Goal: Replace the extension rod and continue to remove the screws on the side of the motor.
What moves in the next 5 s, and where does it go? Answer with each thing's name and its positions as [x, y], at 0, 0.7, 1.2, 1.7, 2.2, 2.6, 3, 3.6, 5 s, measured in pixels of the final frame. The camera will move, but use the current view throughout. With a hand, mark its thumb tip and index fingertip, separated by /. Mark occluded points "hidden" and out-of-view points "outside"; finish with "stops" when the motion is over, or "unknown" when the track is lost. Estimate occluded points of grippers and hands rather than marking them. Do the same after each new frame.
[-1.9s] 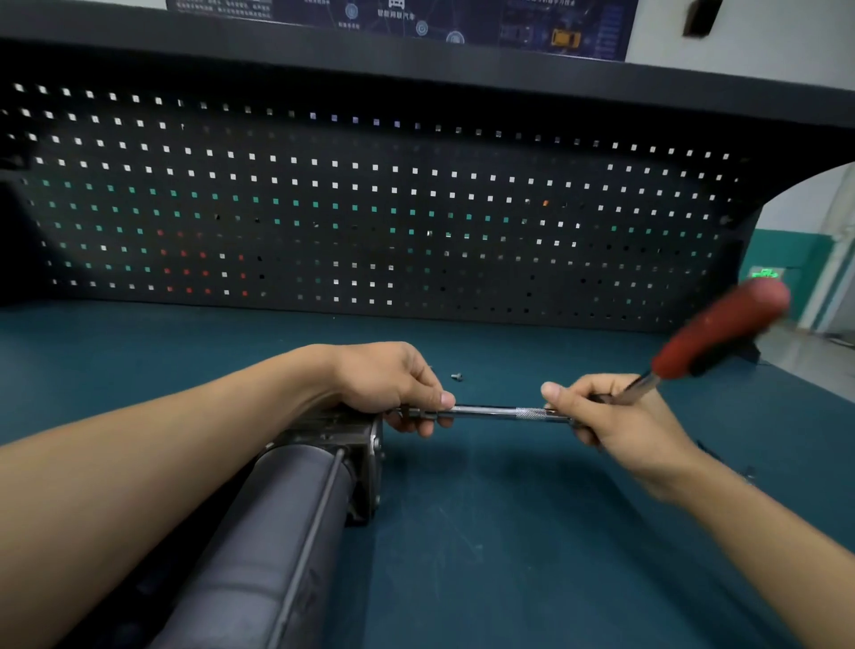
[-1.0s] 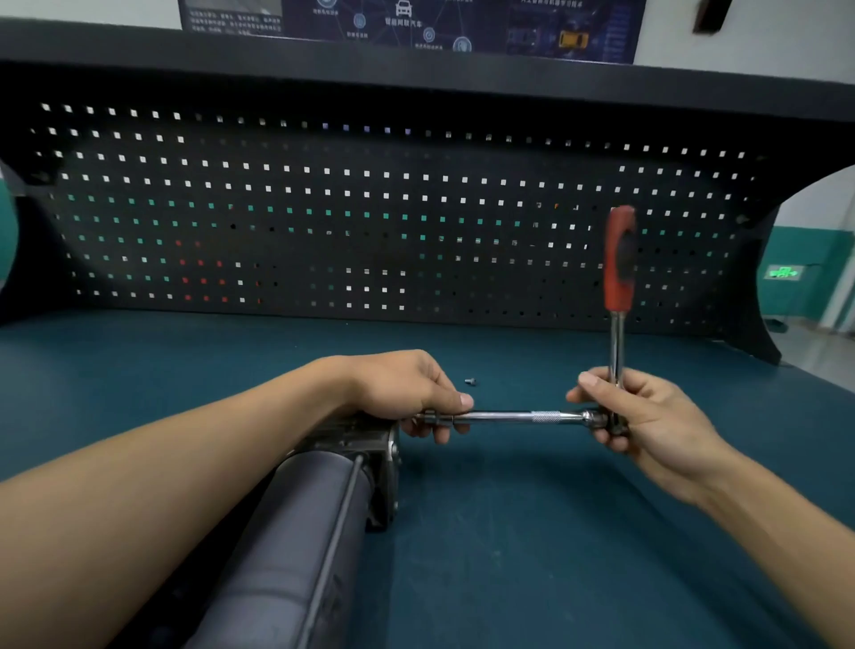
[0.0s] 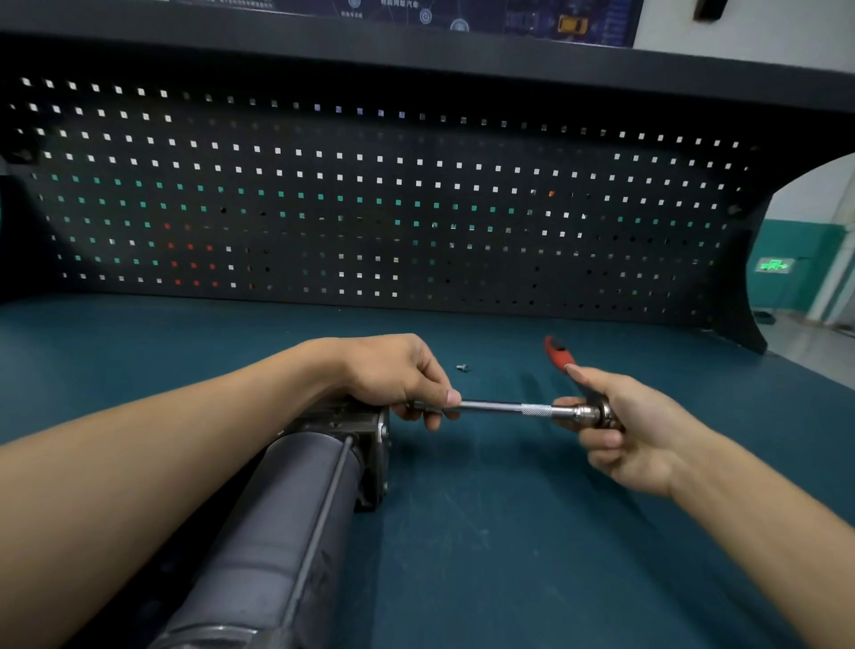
red-handled ratchet wrench with extension rod: [594, 413] [591, 421] [601, 410] [596, 400] [602, 399] [593, 403] [599, 411] [600, 397] [609, 400]
right hand: [560, 366]/[557, 393] [539, 407]/[543, 419] [558, 366]/[555, 381] [554, 372]/[568, 378] [551, 400]/[561, 406] [554, 350]/[565, 399] [561, 368]/[575, 390] [547, 406]/[571, 411] [551, 397]/[619, 418]

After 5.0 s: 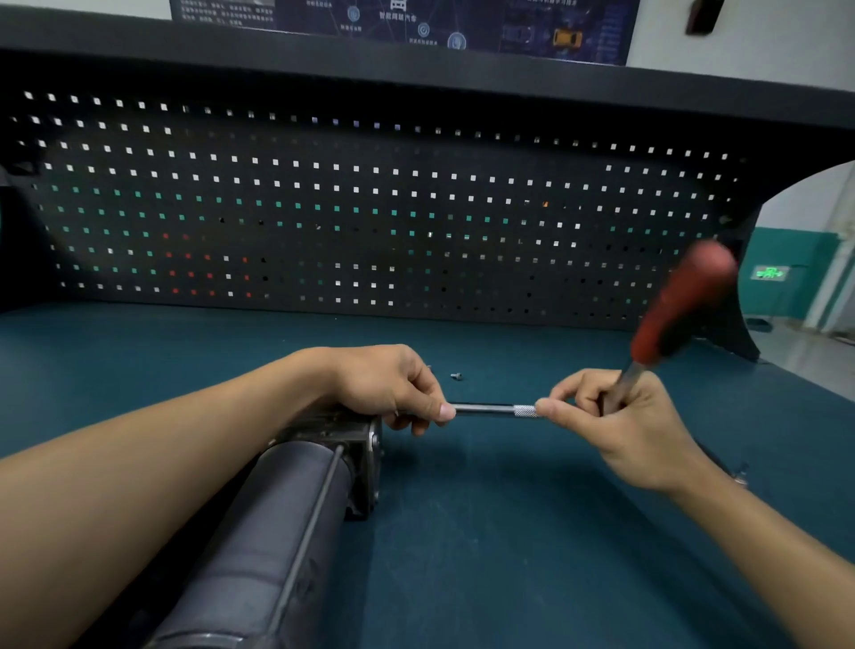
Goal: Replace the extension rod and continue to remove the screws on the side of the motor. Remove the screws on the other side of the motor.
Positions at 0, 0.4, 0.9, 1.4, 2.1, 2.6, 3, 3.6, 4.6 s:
red-handled ratchet wrench with extension rod: [597, 408] [595, 403] [587, 418] [592, 419] [598, 433] [604, 433] [599, 439] [608, 456] [611, 456]
small silver screw: hidden hidden hidden hidden hidden [414, 420] [431, 423] [462, 430] [462, 430]
left hand: [453, 413]/[437, 427] [455, 401]/[437, 432] [458, 413]/[436, 430] [428, 413]/[412, 420] [391, 401]/[391, 415] [412, 390]/[411, 399] [413, 367]/[417, 388] [420, 418]/[409, 428] [401, 478]/[399, 454]
right hand: [540, 405]/[607, 427] [539, 403]/[599, 420] [552, 369]/[583, 398] [561, 371]/[586, 399] [578, 389]/[599, 418] [587, 389]/[606, 418] [575, 392]/[598, 425] [578, 403]/[606, 436] [582, 407]/[610, 440]

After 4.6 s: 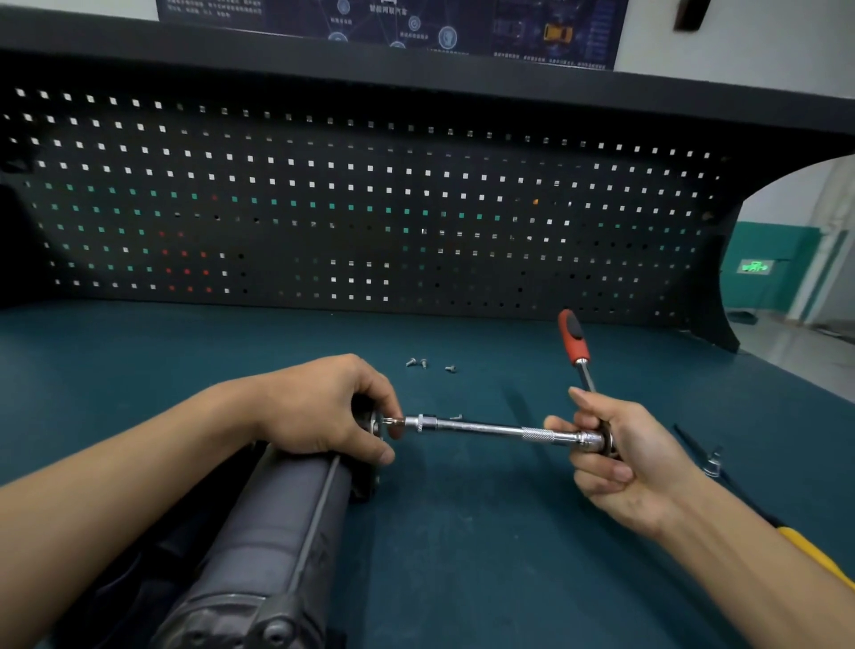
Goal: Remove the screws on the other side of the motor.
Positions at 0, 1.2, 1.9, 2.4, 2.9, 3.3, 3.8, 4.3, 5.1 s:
red-handled ratchet wrench with extension rod: [596, 440] [595, 441] [592, 448] [596, 436] [592, 445] [593, 450] [612, 422] [591, 446] [602, 424]
left hand: [401, 461]/[399, 441] [415, 450]/[416, 440] [409, 451]/[407, 438] [421, 445]/[409, 440] [422, 445]/[407, 446] [423, 446]/[411, 444] [423, 442]/[399, 442] [427, 439]/[396, 441] [417, 444]/[400, 442]
right hand: [569, 395]/[594, 425] [566, 404]/[592, 430] [557, 413]/[585, 433] [545, 409]/[581, 439] [551, 396]/[575, 424] [550, 411]/[577, 432] [545, 400]/[593, 444] [548, 393]/[593, 420] [538, 412]/[586, 436]

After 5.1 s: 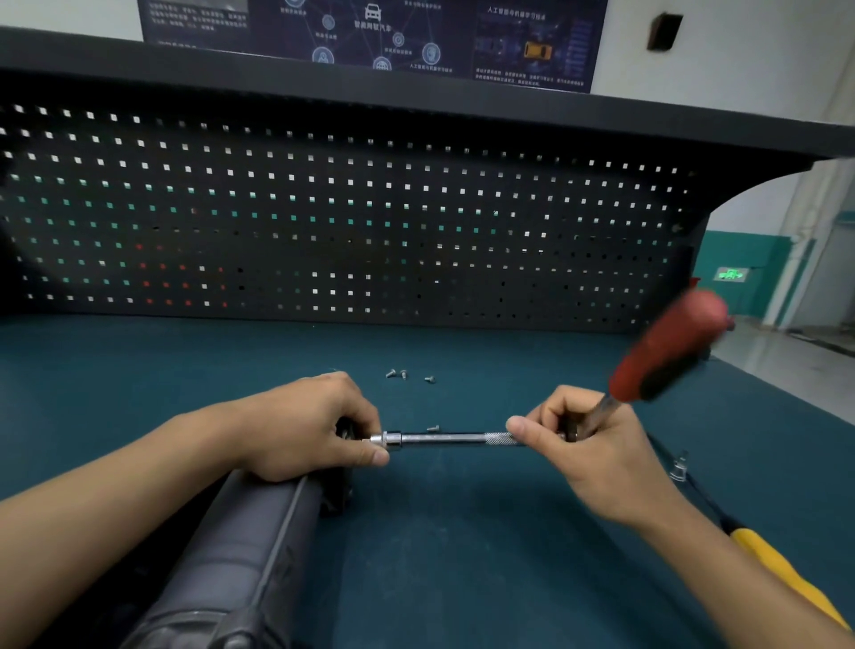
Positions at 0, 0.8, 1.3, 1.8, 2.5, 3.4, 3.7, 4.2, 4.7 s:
red-handled ratchet wrench with extension rod: [568, 432] [563, 452] [562, 452] [554, 431] [563, 452] [566, 436] [565, 440] stops
right hand: [507, 422]/[553, 445] [531, 398]/[557, 428] [519, 408]/[545, 431] [549, 384]/[528, 430] [548, 393]/[552, 428] [513, 432]/[571, 451] [513, 429]/[570, 452] [549, 373]/[541, 416] [589, 350]/[557, 409]

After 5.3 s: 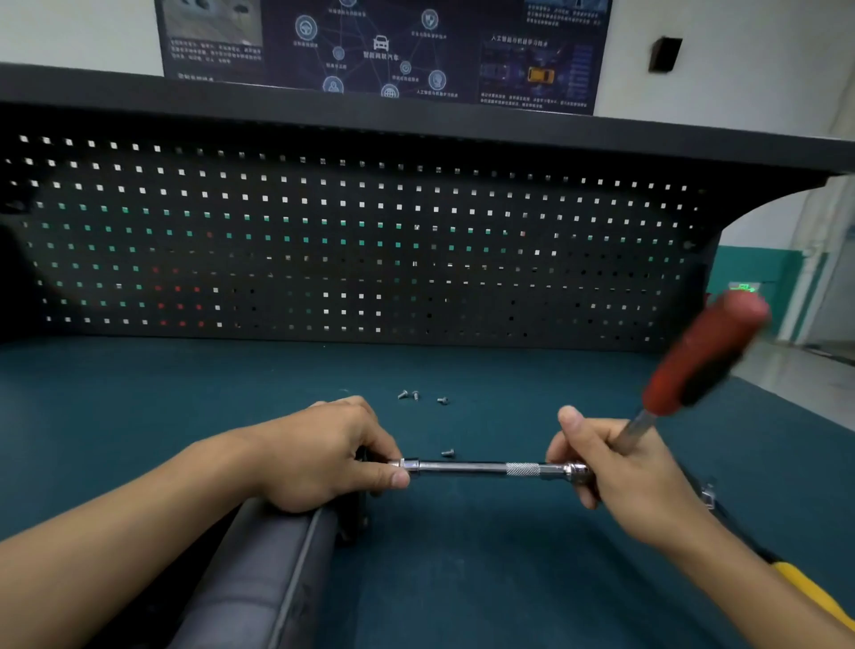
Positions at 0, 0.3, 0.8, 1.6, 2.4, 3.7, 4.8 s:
left hand: [416, 476]/[384, 484] [414, 476]/[389, 483] [414, 477]/[394, 482] [417, 475]/[383, 487] [415, 477]/[390, 486] [412, 482]/[381, 487] [401, 499]/[392, 483]
right hand: [558, 399]/[553, 466] [550, 414]/[550, 447] [533, 434]/[542, 446] [540, 431]/[543, 458] [568, 397]/[583, 467] [548, 417]/[575, 508] [539, 471]/[584, 484]

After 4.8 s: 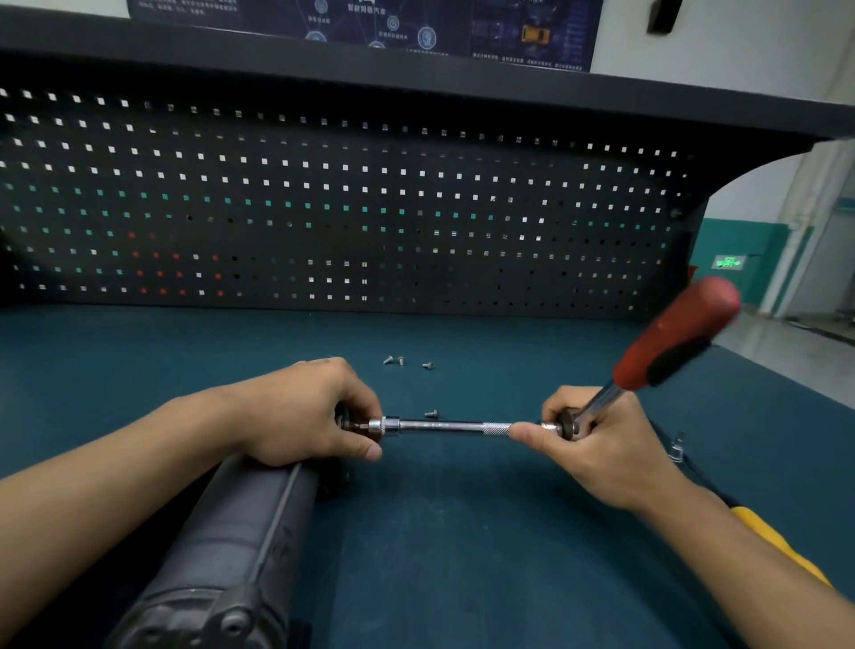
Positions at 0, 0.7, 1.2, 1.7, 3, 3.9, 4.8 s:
red-handled ratchet wrench with extension rod: [564, 427] [559, 428] [557, 438] [565, 425] [556, 444] [558, 425] [558, 439]
left hand: [383, 454]/[374, 439] [410, 433]/[369, 448] [397, 435]/[369, 446] [385, 464]/[375, 440] [401, 436]/[371, 445] [398, 430]/[367, 447] [396, 438]/[382, 441]
right hand: [515, 426]/[559, 438] [531, 364]/[546, 446] [532, 384]/[541, 452] [515, 413]/[538, 440] [514, 400]/[537, 453] [509, 452]/[537, 437] [518, 390]/[559, 440]

